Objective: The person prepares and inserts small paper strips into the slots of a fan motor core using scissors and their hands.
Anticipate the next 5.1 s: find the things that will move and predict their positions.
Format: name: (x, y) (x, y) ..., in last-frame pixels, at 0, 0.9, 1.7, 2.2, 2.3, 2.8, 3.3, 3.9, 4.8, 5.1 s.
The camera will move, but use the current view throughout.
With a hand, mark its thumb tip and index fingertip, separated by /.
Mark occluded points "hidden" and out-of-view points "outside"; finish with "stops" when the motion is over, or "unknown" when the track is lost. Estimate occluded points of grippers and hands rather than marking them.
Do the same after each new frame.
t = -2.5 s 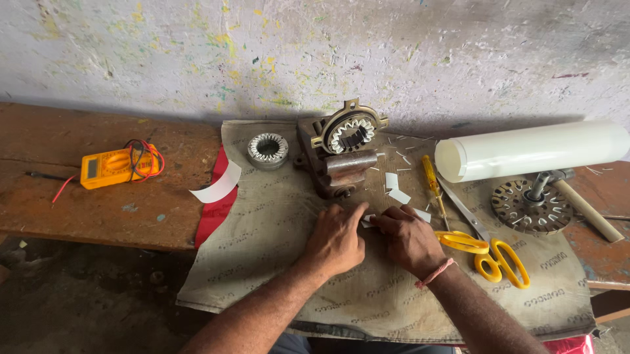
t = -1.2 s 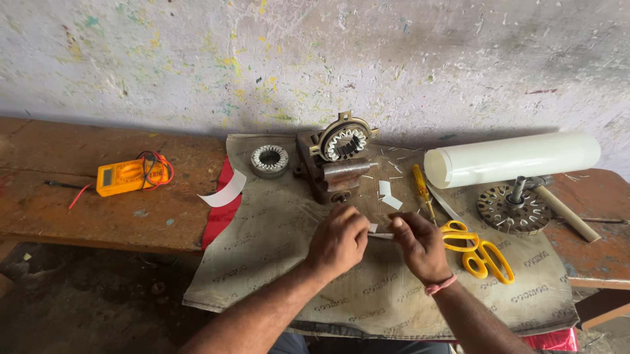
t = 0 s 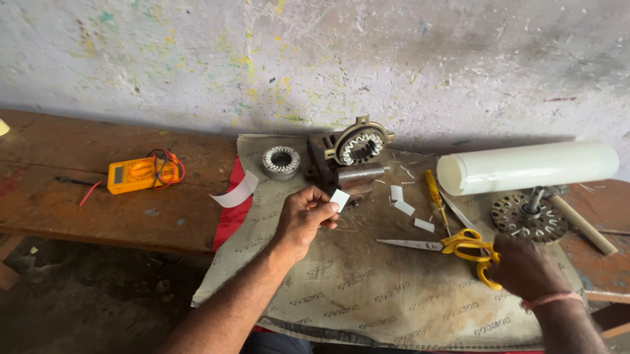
large yellow-handled scissors: (474, 236) (441, 288) (371, 261) (379, 264) (380, 263) (381, 263) (382, 263) (389, 252) (427, 227) (425, 226)
small white paper strip: (340, 200) (341, 193) (347, 190) (355, 190) (355, 190) (356, 190) (356, 191) (370, 214) (361, 212) (355, 209)
left hand: (335, 205)/(330, 205) (345, 193)/(343, 194) (352, 194)/(351, 184) (360, 196)/(358, 186) (361, 196)/(359, 187) (360, 197)/(360, 187) (363, 197)/(360, 187) (373, 223)/(373, 214) (353, 211)/(351, 207) (347, 210)/(344, 209)
right hand: (496, 267)/(498, 254) (471, 275)/(450, 267) (381, 310)/(369, 254) (390, 316)/(375, 256) (389, 316)/(376, 256) (389, 316)/(377, 258) (388, 313)/(380, 260) (397, 305)/(386, 255) (424, 247)/(432, 241) (418, 251)/(427, 244)

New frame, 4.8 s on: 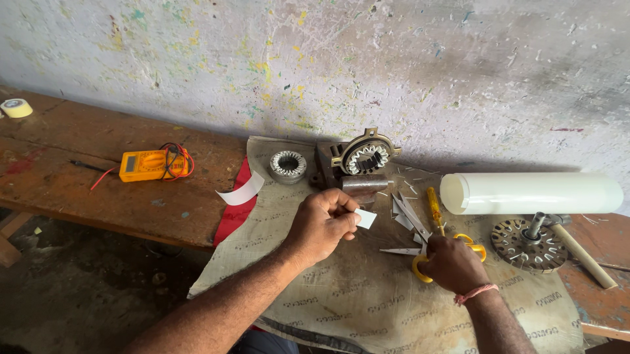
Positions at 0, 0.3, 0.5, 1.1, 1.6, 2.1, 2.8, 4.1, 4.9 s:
small white paper strip: (365, 218) (360, 215) (360, 223) (357, 218) (374, 188) (378, 169) (381, 158) (381, 174) (380, 172)
left hand: (358, 217)/(356, 213) (352, 216)/(350, 214) (350, 220)/(348, 220) (352, 220)/(348, 220) (348, 189)/(346, 190) (360, 145)/(369, 146) (365, 159)/(379, 156) (371, 161)/(373, 161) (372, 160)/(379, 158)
right hand: (424, 261)/(433, 256) (419, 265)/(428, 259) (402, 247)/(412, 233) (359, 231)/(360, 213) (369, 198)/(374, 191) (377, 171)/(384, 170) (375, 166)/(378, 165) (385, 178)/(395, 161) (383, 177)/(384, 179)

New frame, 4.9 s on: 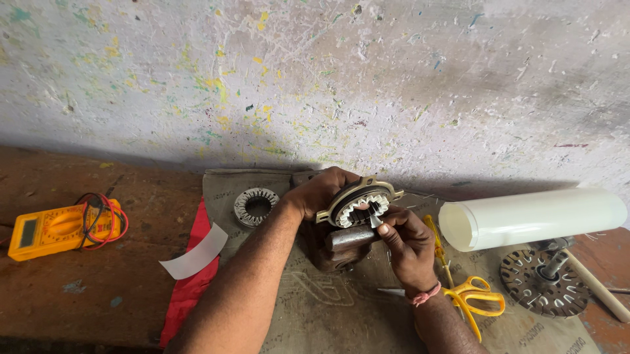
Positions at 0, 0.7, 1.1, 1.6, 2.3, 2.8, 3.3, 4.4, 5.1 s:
left hand: (364, 206)/(372, 199) (358, 202)/(367, 198) (356, 202)/(369, 196) (358, 192)/(368, 195) (359, 197)/(365, 198) (359, 199)/(361, 200) (357, 200)/(366, 196) (361, 195)/(361, 196) (363, 192)/(370, 194)
right hand: (380, 228)/(381, 229) (381, 225)/(384, 227) (379, 223)/(383, 228) (381, 222)/(383, 227) (379, 223)/(381, 227) (377, 221)/(381, 226) (378, 222)/(382, 226) (378, 220)/(378, 224) (379, 215)/(379, 219)

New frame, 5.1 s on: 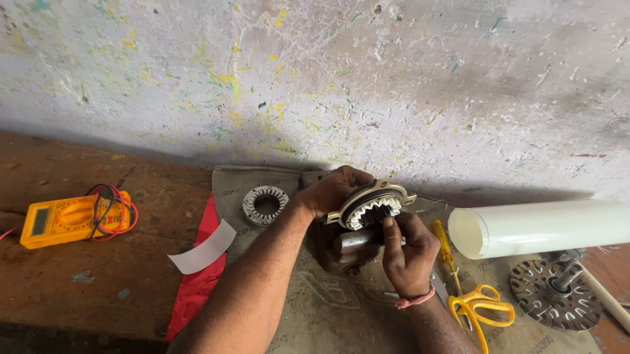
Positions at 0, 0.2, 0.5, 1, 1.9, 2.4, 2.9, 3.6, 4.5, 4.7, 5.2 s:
large yellow-handled scissors: (449, 302) (449, 302) (449, 302) (449, 302) (449, 302) (449, 302) (449, 302) (449, 302) (449, 302) (446, 293) (469, 281)
left hand: (375, 195)/(383, 197) (375, 199)/(381, 199) (374, 199)/(378, 200) (369, 200)/(377, 200) (370, 201)/(377, 200) (372, 200)/(378, 200) (373, 195)/(380, 195) (379, 195)/(384, 201) (368, 182)/(372, 188) stops
right hand: (391, 219)/(391, 223) (391, 225)/(389, 228) (392, 226)/(392, 228) (389, 224)/(391, 231) (390, 225)/(392, 231) (389, 222)/(388, 231) (393, 224)/(393, 223) (392, 226)/(387, 209) (423, 247)/(436, 238) (425, 289)/(452, 284) (448, 272)/(470, 265)

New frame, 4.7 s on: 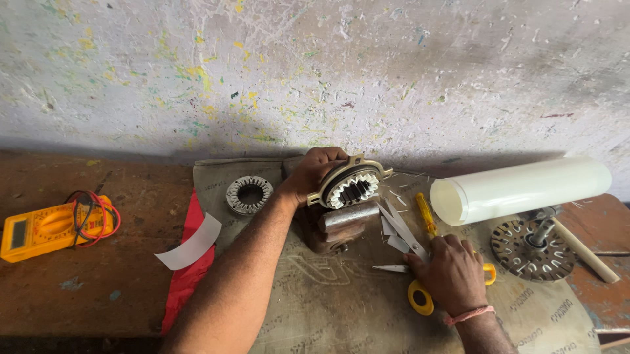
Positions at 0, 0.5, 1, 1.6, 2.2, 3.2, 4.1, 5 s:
large yellow-handled scissors: (423, 258) (448, 247) (449, 259) stops
small white paper strip: (388, 226) (388, 226) (388, 225) (413, 225) (367, 278) (363, 277) (363, 279) (374, 296)
left hand: (347, 163)/(353, 167) (348, 163)/(354, 168) (347, 163)/(353, 167) (346, 167)/(351, 170) (312, 137)/(317, 148) (367, 273)/(367, 264) (357, 271)/(363, 265) (364, 285)/(368, 258)
right hand: (409, 258)/(434, 251) (429, 241)/(450, 232) (388, 229)/(386, 212) (403, 224)/(405, 222) (379, 276)/(377, 267) (406, 273)/(406, 266) (417, 272)/(431, 254) (380, 287)/(376, 276)

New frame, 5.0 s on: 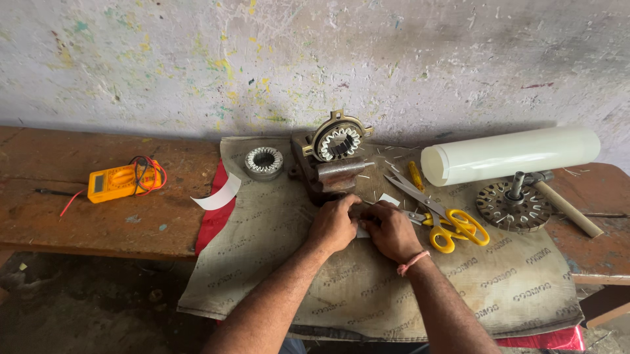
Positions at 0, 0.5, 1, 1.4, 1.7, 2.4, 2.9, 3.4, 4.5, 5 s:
small yellow-handled scissors: (421, 218) (421, 219) (420, 219) (422, 220) (421, 220) (449, 202) (522, 65) (471, 194) (426, 222) (422, 224)
small white paper strip: (362, 230) (363, 233) (362, 233) (363, 234) (362, 232) (363, 230) (361, 230) (364, 228) (369, 219) (368, 217)
left hand: (354, 221)/(357, 201) (358, 224)/(357, 210) (357, 223)/(356, 216) (355, 225)/(356, 222) (352, 227)/(351, 229) (358, 237)/(356, 226) (362, 238)/(356, 225) (369, 230)/(355, 223) (366, 237)/(357, 227) (366, 236)/(357, 227)
right hand: (366, 222)/(363, 214) (364, 226)/(362, 216) (365, 227)/(365, 220) (368, 230)/(365, 224) (374, 235)/(367, 229) (411, 205)/(416, 196) (541, 52)/(537, 50) (419, 177)/(409, 169) (374, 217)/(382, 214) (374, 218)/(381, 215)

